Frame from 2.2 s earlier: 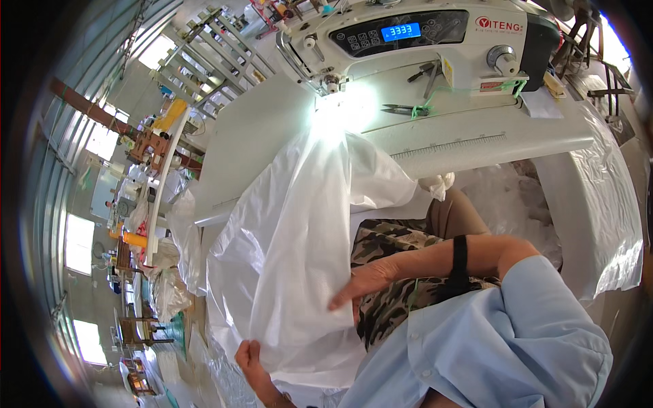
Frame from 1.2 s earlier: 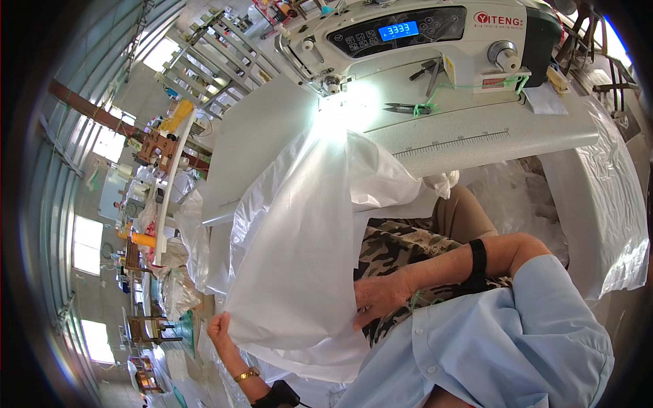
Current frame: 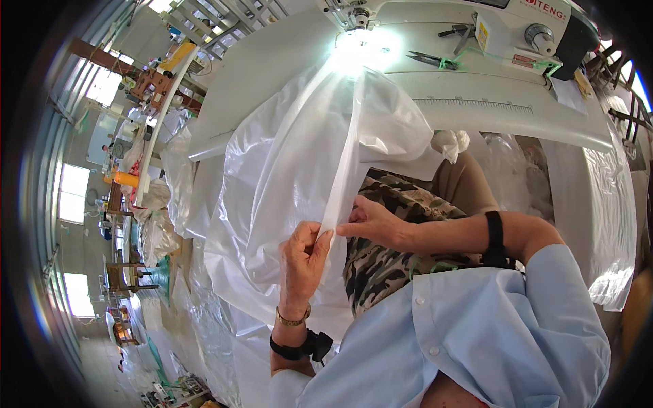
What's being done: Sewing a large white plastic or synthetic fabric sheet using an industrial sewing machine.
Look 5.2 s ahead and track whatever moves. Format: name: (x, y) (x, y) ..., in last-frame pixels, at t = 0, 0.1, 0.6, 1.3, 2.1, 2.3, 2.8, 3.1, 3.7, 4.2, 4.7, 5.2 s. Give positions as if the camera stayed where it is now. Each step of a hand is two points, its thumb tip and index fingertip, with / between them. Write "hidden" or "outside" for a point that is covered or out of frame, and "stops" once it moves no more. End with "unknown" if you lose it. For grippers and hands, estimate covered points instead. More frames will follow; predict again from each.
large white plastic fabric sheet: (301, 178) (300, 179) (297, 185) (299, 186) (305, 167) (302, 170) (297, 178) (292, 186) (297, 200) (296, 191) (296, 169) (273, 170)
left hand: (326, 231)/(322, 234) (324, 228)/(318, 234) (338, 245)/(345, 241) (341, 229)/(337, 239) (301, 214)/(302, 217) (314, 219)/(315, 221) (320, 216)/(322, 221) (350, 225)/(351, 231) (364, 230)/(361, 232) (362, 237)/(358, 242) (256, 191)/(255, 186) (319, 245)/(327, 229)
right hand: (339, 223)/(344, 213) (339, 232)/(340, 232) (351, 258)/(356, 262) (355, 275)/(358, 272) (419, 198)/(411, 196) (424, 162)/(389, 180) (447, 170)/(449, 157) (415, 208)/(432, 202) (381, 289)/(388, 278) (370, 294)/(366, 287) (313, 212)/(309, 172) (317, 242)/(295, 218)

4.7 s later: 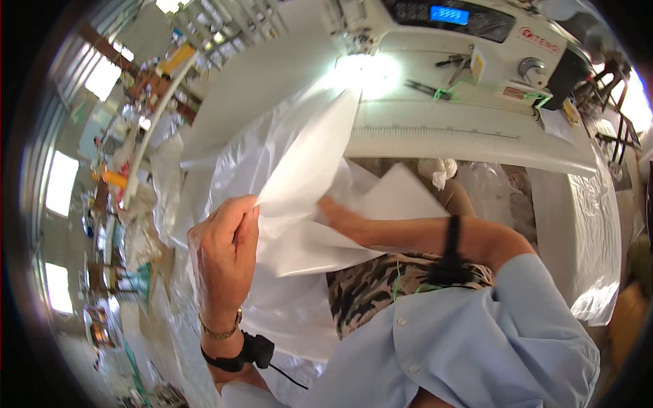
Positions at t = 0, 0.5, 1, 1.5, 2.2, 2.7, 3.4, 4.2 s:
large white plastic fabric sheet: (291, 189) (265, 187) (270, 224) (268, 229) (271, 224) (272, 220) (281, 195) (266, 166)
left hand: (253, 209)/(252, 205) (310, 265)/(318, 250) (338, 254)/(339, 245) (338, 251)/(333, 232) (331, 245)/(328, 231) (335, 238)/(339, 225) (352, 244)/(355, 234) (355, 155)/(349, 157)
right hand: (303, 232)/(300, 192) (305, 262)/(284, 237) (359, 224)/(357, 218) (347, 217)/(338, 209) (346, 204)/(345, 195) (355, 183)/(354, 164) (353, 119)/(351, 99) (353, 137)/(351, 92)

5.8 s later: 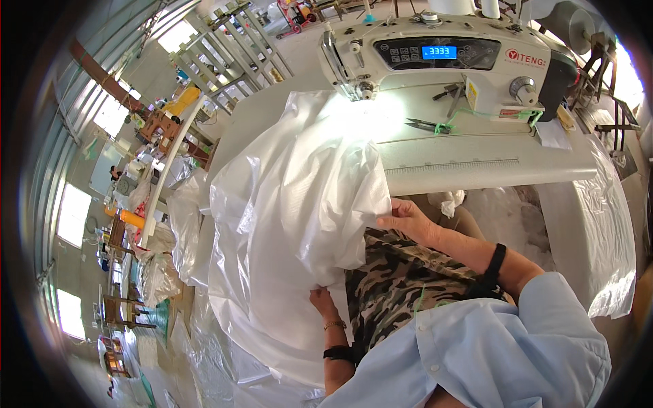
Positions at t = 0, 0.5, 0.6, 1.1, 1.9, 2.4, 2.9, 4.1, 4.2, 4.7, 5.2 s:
large white plastic fabric sheet: (296, 219) (300, 236) (301, 237) (300, 242) (280, 247) (286, 253) (306, 242) (316, 237) (314, 237) (319, 243) (319, 248)
left hand: (323, 282)/(321, 281) (192, 392)/(184, 368) (224, 369)/(182, 363) (160, 364)/(142, 343) (168, 391)/(123, 360) (136, 338)/(123, 324) (209, 285)/(205, 290) (363, 300)/(359, 294) (356, 293)/(354, 297) (354, 302)/(355, 297) (371, 307)/(371, 306)
right hand: (377, 219)/(368, 213) (386, 238)/(381, 232) (386, 243)/(381, 237) (448, 231)/(452, 213) (352, 174)/(335, 170) (310, 316)/(291, 311) (378, 326)/(353, 326) (375, 335)/(383, 326) (379, 312)/(393, 299) (383, 296)/(385, 300) (386, 323)/(389, 317)

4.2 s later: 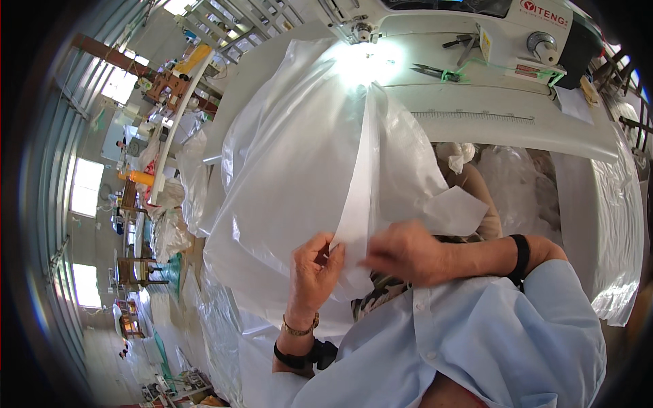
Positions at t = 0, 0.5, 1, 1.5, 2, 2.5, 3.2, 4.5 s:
large white plastic fabric sheet: (301, 184) (307, 190) (306, 195) (320, 180) (321, 178) (313, 188) (298, 190) (284, 194)
left hand: (342, 245)/(341, 249) (340, 254)/(341, 249) (359, 262)/(359, 260) (357, 249)/(364, 246) (351, 238)/(351, 247) (350, 230)/(342, 240) (368, 250)/(366, 252) (352, 248)/(352, 246)
right hand: (365, 267)/(381, 255) (371, 250)/(374, 255) (369, 280)/(374, 274) (380, 292)/(381, 281) (436, 176)/(439, 169) (428, 240)/(436, 241) (379, 303)/(382, 293) (364, 206)/(362, 200)

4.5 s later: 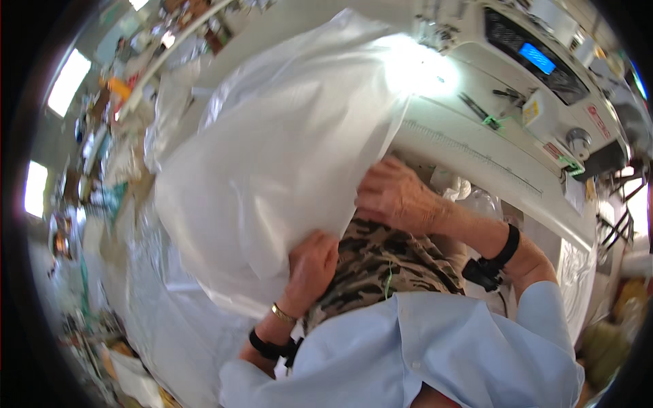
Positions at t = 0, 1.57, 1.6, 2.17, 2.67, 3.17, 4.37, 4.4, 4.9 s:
large white plastic fabric sheet: (281, 163) (284, 174) (285, 174) (288, 164) (308, 144) (310, 122) (303, 128) (305, 126) (234, 118)
left hand: (332, 247)/(332, 244) (341, 236)/(345, 224) (339, 235)/(346, 225) (341, 243)/(347, 232) (366, 242)/(365, 239) (378, 184)/(371, 184) (342, 235)/(341, 219) (329, 239)/(327, 223) (166, 215)/(157, 203)
right hand: (366, 210)/(366, 203) (391, 162)/(396, 146) (393, 159)/(398, 142) (404, 114)/(409, 94) (405, 113)/(421, 92) (398, 120)/(415, 89) (422, 91)/(423, 103) (420, 91)/(418, 111) (405, 152)/(404, 140)

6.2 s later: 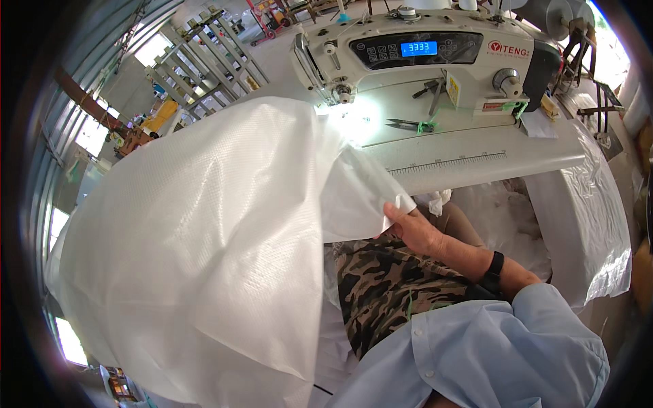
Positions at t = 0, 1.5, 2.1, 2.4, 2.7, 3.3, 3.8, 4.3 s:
large white plastic fabric sheet: (225, 240) (254, 210) (262, 225) (261, 231) (260, 234) (273, 231) stops
left hand: (324, 237)/(314, 228) (233, 209)/(221, 190) (330, 272)/(331, 263) (316, 267)/(315, 265) (299, 260)/(299, 249) (340, 261)/(326, 263) (309, 252)/(305, 254) (337, 260)/(336, 259)
right hand: (385, 204)/(373, 195) (303, 210)/(289, 212) (344, 305)/(341, 303) (336, 280)/(338, 276) (333, 233)/(329, 231) (345, 321)/(344, 311) (338, 301)/(338, 294) (354, 342)/(366, 334)

